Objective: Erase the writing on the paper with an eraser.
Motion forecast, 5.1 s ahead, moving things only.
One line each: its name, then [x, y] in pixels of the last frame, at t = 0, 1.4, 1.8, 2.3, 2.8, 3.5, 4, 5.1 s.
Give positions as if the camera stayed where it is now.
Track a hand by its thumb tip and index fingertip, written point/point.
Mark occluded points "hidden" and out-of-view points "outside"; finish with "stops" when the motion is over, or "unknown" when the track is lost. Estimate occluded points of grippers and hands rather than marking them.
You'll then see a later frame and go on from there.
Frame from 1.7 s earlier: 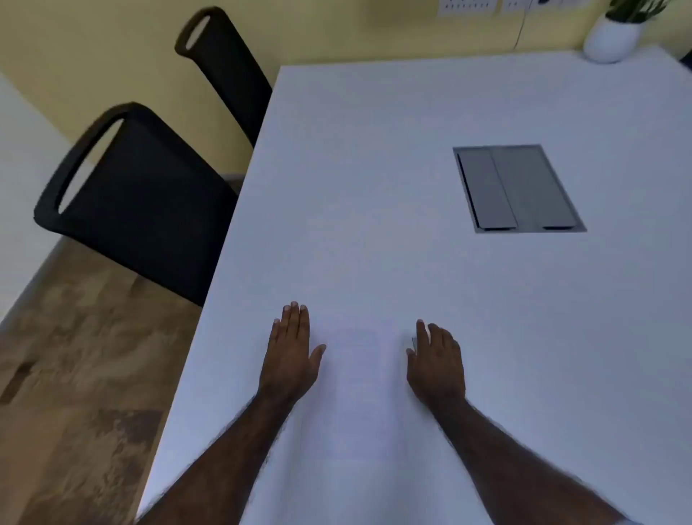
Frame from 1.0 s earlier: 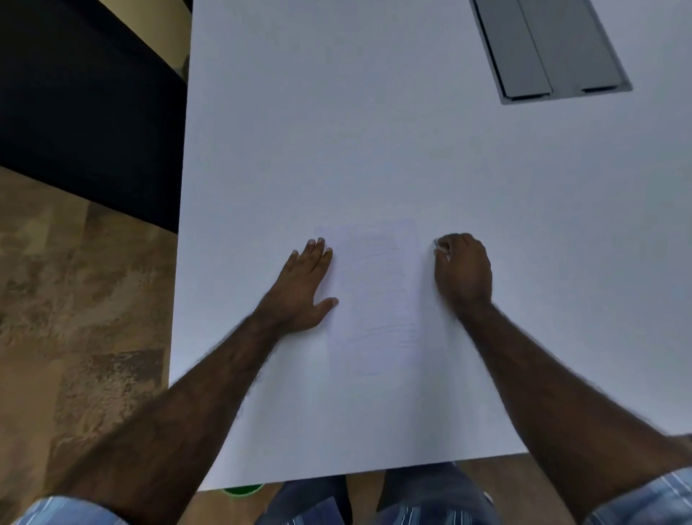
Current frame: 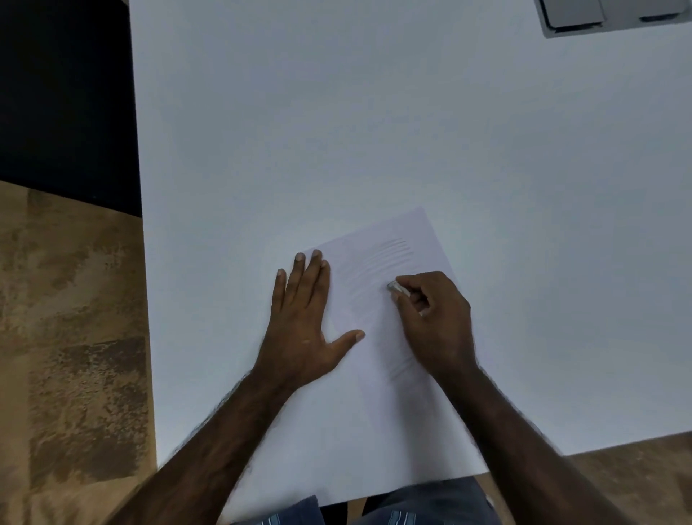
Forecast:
small white eraser: [397, 288] [352, 274] [359, 266] [360, 260] [338, 279] [368, 262] [398, 246] [374, 277]
left hand: [360, 328]/[321, 261] [375, 340]/[317, 256] [374, 341]/[314, 254] [374, 341]/[314, 254] [374, 339]/[315, 255] [374, 340]/[315, 254] [373, 342]/[315, 254] [374, 349]/[323, 252]
right hand: [400, 291]/[400, 284] [353, 276]/[353, 273] [359, 267]/[360, 266] [362, 260]/[362, 263] [337, 282]/[338, 278] [373, 265]/[373, 271] [398, 247]/[398, 249] [375, 281]/[375, 280]

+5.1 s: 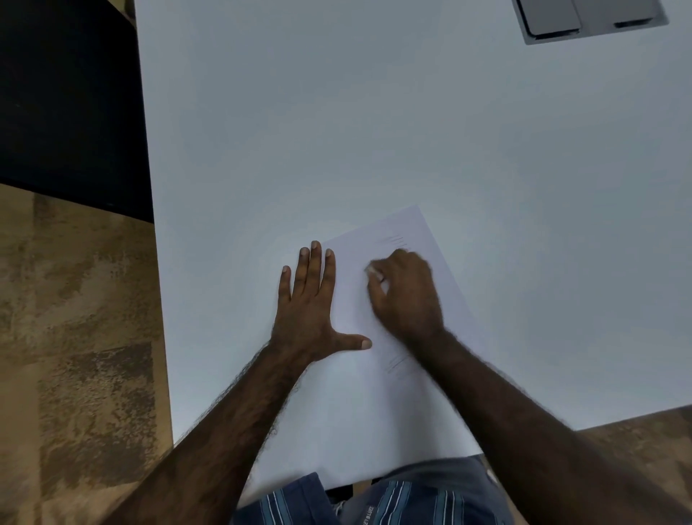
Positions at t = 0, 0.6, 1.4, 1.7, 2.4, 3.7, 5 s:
small white eraser: [374, 272] [375, 267] [387, 248] [369, 260] [378, 261] [364, 262] [363, 283]
left hand: [376, 338]/[325, 249] [376, 339]/[326, 249] [375, 340]/[326, 250] [376, 339]/[325, 250] [382, 339]/[343, 245] [383, 338]/[347, 244] [384, 339]/[340, 245]
right hand: [375, 275]/[375, 275] [381, 267]/[379, 271] [393, 250]/[394, 251] [374, 264]/[374, 262] [381, 260]/[379, 261] [368, 262]/[369, 260] [366, 286]/[365, 283]

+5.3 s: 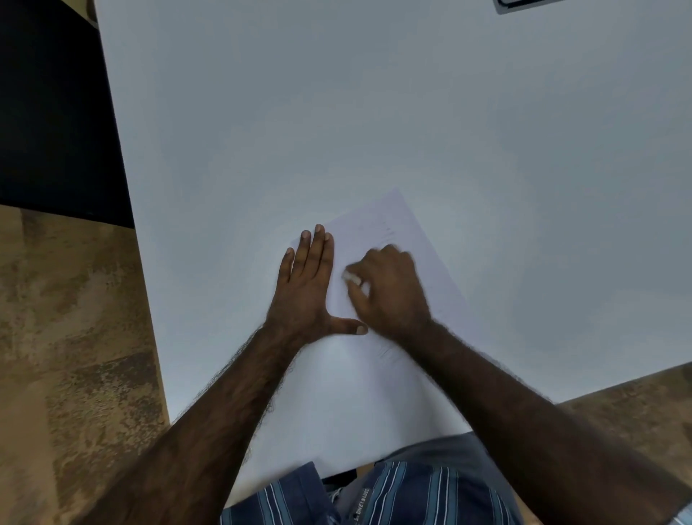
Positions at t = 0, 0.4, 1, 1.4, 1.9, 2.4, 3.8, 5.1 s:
small white eraser: [351, 278] [365, 271] [363, 279] [350, 291] [383, 249] [357, 256] [360, 234] [383, 229]
left hand: [370, 320]/[324, 235] [372, 327]/[325, 234] [372, 327]/[325, 236] [368, 323]/[324, 235] [367, 337]/[307, 256] [367, 338]/[304, 257] [368, 339]/[304, 258] [367, 324]/[336, 228]
right hand: [355, 279]/[353, 279] [369, 273]/[367, 272] [365, 282]/[365, 279] [351, 292]/[351, 292] [387, 252]/[387, 251] [362, 256]/[362, 257] [363, 233]/[364, 232] [390, 229]/[390, 230]

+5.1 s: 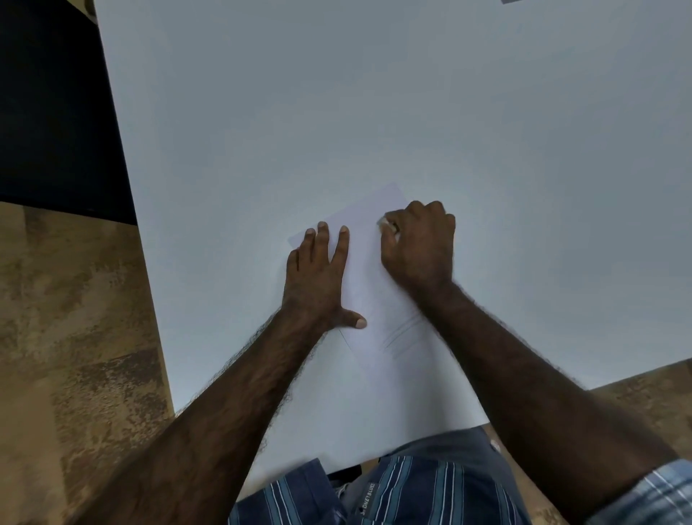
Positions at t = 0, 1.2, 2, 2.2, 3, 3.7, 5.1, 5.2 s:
small white eraser: [387, 224] [360, 244] [365, 262] [398, 223] [386, 220] [360, 232] [381, 271] [355, 300]
left hand: [372, 320]/[340, 224] [373, 320]/[334, 224] [379, 305]/[342, 218] [377, 305]/[345, 216] [377, 305]/[336, 216] [380, 302]/[339, 213] [374, 341]/[322, 254] [372, 336]/[321, 253]
right hand: [394, 224]/[395, 225] [367, 242]/[367, 244] [371, 263]/[369, 260] [407, 225]/[407, 226] [395, 220]/[396, 222] [364, 227]/[367, 227] [386, 272]/[383, 272] [360, 301]/[357, 299]

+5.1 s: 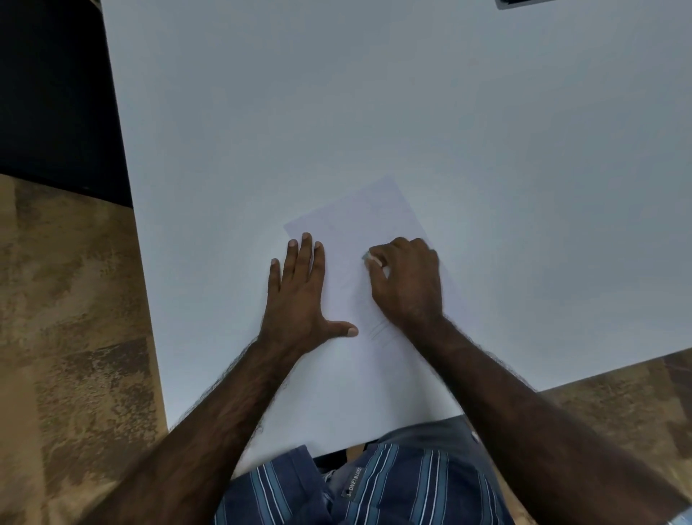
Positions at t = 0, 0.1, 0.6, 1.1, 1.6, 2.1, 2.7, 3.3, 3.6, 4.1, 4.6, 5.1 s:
small white eraser: [372, 259] [346, 287] [332, 302] [335, 292] [346, 270] [368, 234] [392, 235] [394, 237] [396, 236] [403, 230] [396, 219] [398, 214]
left hand: [363, 326]/[316, 240] [361, 322]/[315, 240] [352, 315]/[314, 241] [353, 319]/[315, 240] [359, 322]/[314, 240] [372, 325]/[332, 234] [371, 324]/[333, 233] [371, 324]/[333, 232] [370, 324]/[332, 232] [388, 292]/[350, 210] stops
right hand: [377, 260]/[374, 261] [350, 287]/[348, 286] [339, 302]/[338, 302] [339, 292]/[339, 289] [351, 270]/[351, 270] [372, 233]/[374, 231] [400, 236]/[401, 238] [402, 239]/[402, 242] [406, 234]/[403, 241] [410, 233]/[410, 234] [406, 221]/[404, 224] [409, 215]/[407, 219]

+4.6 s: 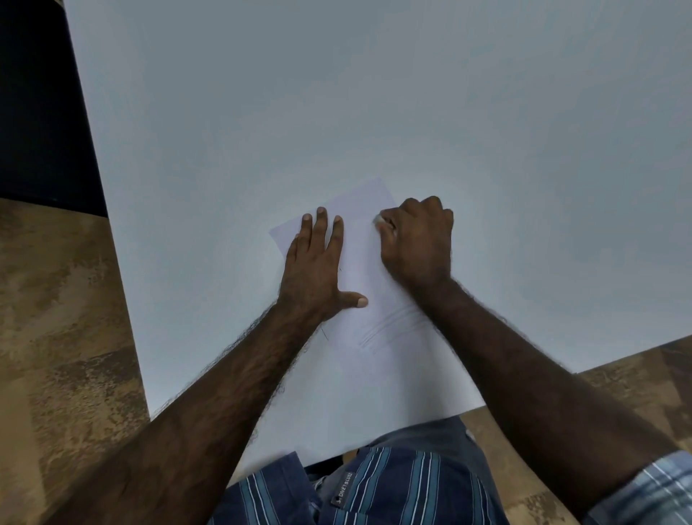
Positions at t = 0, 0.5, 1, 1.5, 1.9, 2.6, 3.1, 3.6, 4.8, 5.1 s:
small white eraser: [382, 220] [383, 215] [367, 211] [369, 193] [375, 255] [350, 284] [350, 285] [356, 274] [387, 258] [381, 268]
left hand: [372, 296]/[333, 213] [373, 298]/[332, 213] [373, 296]/[332, 212] [373, 296]/[333, 213] [372, 300]/[334, 221] [357, 334]/[311, 247] [357, 334]/[311, 247] [356, 335]/[311, 247] [379, 318]/[343, 225] [378, 317]/[342, 223]
right hand: [391, 222]/[390, 224] [395, 215]/[393, 219] [375, 211]/[376, 214] [375, 190]/[377, 191] [381, 257]/[384, 255] [358, 286]/[358, 287] [361, 287]/[361, 290] [366, 274]/[367, 280] [393, 258]/[393, 257] [390, 271]/[387, 272]

